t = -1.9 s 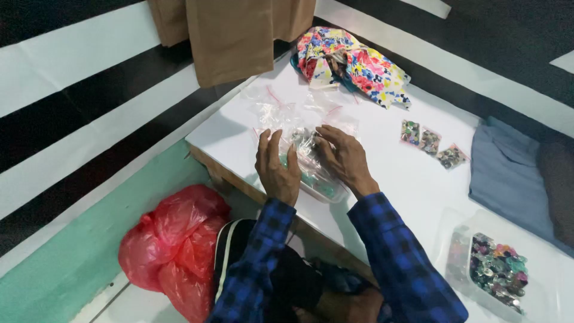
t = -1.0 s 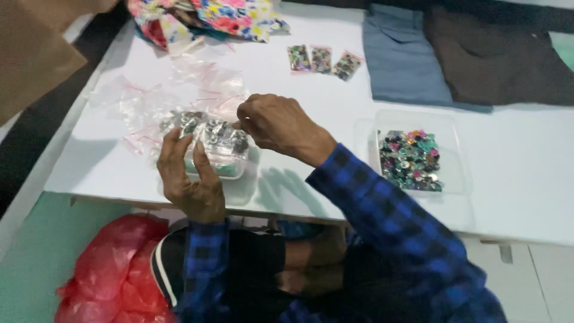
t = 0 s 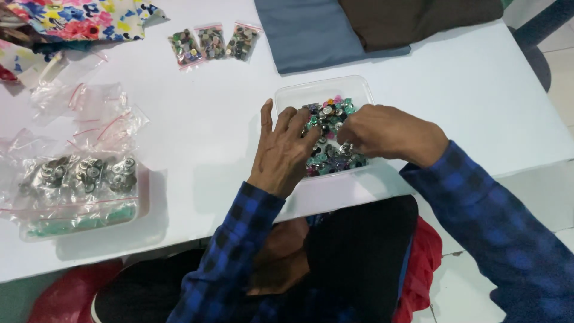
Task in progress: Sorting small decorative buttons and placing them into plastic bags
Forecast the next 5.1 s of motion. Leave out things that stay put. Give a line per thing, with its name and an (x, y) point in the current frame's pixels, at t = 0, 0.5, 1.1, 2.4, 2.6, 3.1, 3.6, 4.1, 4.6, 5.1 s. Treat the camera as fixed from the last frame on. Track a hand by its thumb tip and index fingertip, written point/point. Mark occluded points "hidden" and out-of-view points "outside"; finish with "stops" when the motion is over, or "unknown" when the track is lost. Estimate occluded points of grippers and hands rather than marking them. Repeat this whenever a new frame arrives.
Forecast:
left hand: (303, 147)/(316, 131) (306, 151)/(314, 149) (305, 150)/(323, 128) (307, 149)/(324, 108) (321, 152)/(318, 101) (314, 147)/(318, 104) (316, 144)/(314, 100) (297, 123)/(299, 101) (296, 130)/(303, 116) (296, 128)/(305, 114)
right hand: (358, 144)/(348, 147) (343, 128)/(330, 117) (339, 147)/(336, 149) (349, 135)/(340, 143) (337, 160)/(322, 167) (344, 131)/(327, 122) (318, 172)/(320, 163) (360, 120)/(351, 121) (343, 126)/(333, 126) (338, 134)/(335, 128)

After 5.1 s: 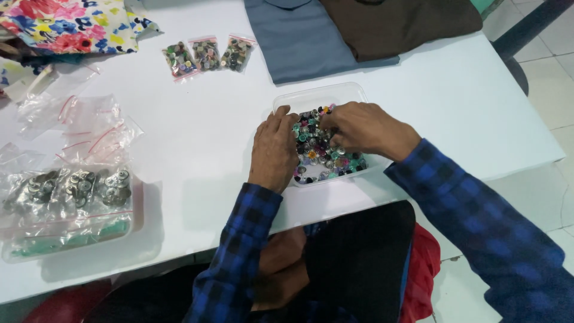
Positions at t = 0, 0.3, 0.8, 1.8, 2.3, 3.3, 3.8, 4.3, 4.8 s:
dark round button: hidden hidden hidden hidden hidden hidden (320, 136) (309, 129) hidden
left hand: (290, 134)/(298, 119) (291, 134)/(299, 121) (292, 135)/(299, 123) (292, 136)/(300, 124) (290, 137)/(298, 115) (290, 133)/(301, 117) (297, 133)/(300, 119) (309, 140)/(309, 131) (298, 127)/(301, 123)
right hand: (332, 138)/(328, 132) (348, 125)/(345, 126) (324, 126)/(319, 123) (335, 127)/(329, 117) (335, 132)/(329, 120) (318, 146)/(312, 140) (320, 135)/(314, 132) (309, 130)/(306, 132) (314, 124)/(305, 118)

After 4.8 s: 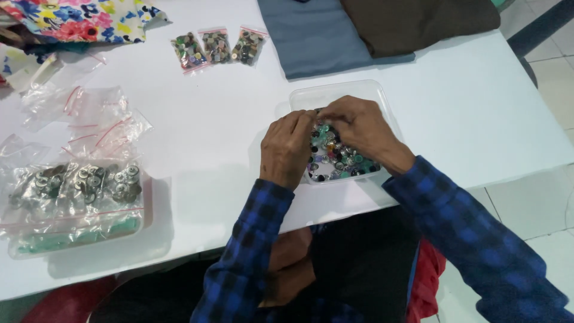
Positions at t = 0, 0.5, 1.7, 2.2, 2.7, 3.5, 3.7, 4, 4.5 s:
left hand: (311, 121)/(315, 117) (307, 123)/(311, 120) (224, 174)/(222, 170) (226, 176)/(228, 172) (226, 177)/(225, 164) (230, 176)/(227, 162) (231, 178)/(227, 161) (227, 174)/(215, 158) (292, 140)/(295, 129)
right hand: (327, 119)/(318, 112) (320, 124)/(316, 123) (235, 171)/(236, 167) (236, 173)/(234, 166) (236, 175)/(235, 168) (239, 176)/(239, 165) (239, 175)/(241, 158) (246, 192)/(242, 177) (311, 132)/(300, 128)

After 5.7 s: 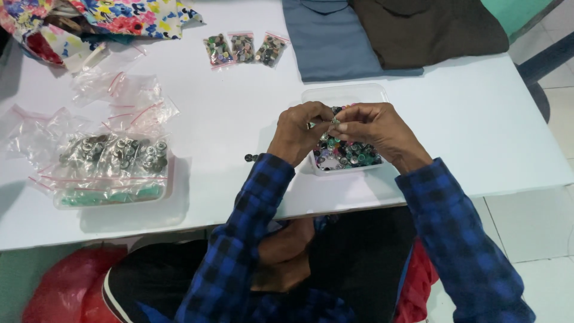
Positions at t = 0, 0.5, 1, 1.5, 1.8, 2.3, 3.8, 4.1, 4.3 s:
dark metallic button: (335, 124) (318, 119) (248, 161) (248, 164) (247, 159) (245, 157) hidden hidden hidden
silver round button: hidden (313, 121) (278, 138) (251, 152) (251, 152) (251, 152) hidden hidden hidden
left hand: (334, 125)/(336, 119) (312, 127)/(306, 120) (243, 170)/(233, 166) (243, 169)/(233, 158) (235, 165)/(235, 161) (237, 162)/(231, 156) (311, 123)/(317, 108) (312, 122)/(316, 114) (319, 121)/(324, 110)
right hand: (338, 130)/(337, 119) (321, 121)/(321, 112) (254, 166)/(249, 163) (254, 165)/(251, 151) (252, 161)/(250, 147) (250, 158)/(250, 144) (330, 119)/(316, 116) (337, 121)/(327, 115) (344, 122)/(338, 111)

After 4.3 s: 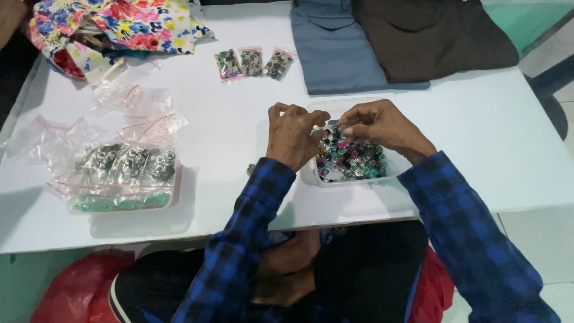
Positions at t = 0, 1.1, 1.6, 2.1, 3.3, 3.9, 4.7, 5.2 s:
small metallic button: (341, 127) (288, 160) (252, 177) (255, 172) hidden hidden hidden hidden
left hand: (321, 134)/(325, 123) (260, 154)/(258, 158) (245, 182)/(242, 176) (245, 179)/(240, 173) (319, 138)/(322, 132) (318, 131)/(326, 122) (323, 131)/(326, 134) (320, 131)/(324, 130)
right hand: (345, 135)/(339, 125) (296, 164)/(293, 154) (257, 176)/(257, 167) (258, 174)/(258, 167) (342, 136)/(333, 137) (342, 137)/(336, 138) (333, 137)/(331, 132) (334, 139)/(338, 140)

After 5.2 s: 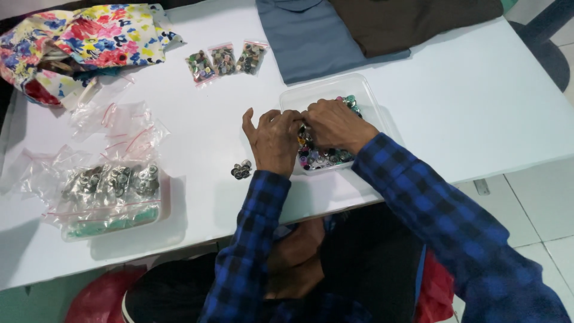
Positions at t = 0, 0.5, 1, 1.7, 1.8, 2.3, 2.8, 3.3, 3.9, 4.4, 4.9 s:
left hand: (296, 123)/(299, 121) (293, 123)/(300, 120) (298, 121)/(296, 106) (294, 116)/(297, 116) (292, 120)/(295, 118) (292, 122)/(296, 118) (290, 120)/(293, 118) stops
right hand: (311, 129)/(317, 128) (309, 107)/(302, 113) (312, 108)/(305, 110) (307, 135)/(299, 128) (318, 135)/(307, 133) (310, 121)/(307, 122) (318, 111)/(308, 112) (310, 124)/(316, 128) (309, 124)/(308, 122) (309, 130)/(297, 121) (306, 136)/(304, 130)

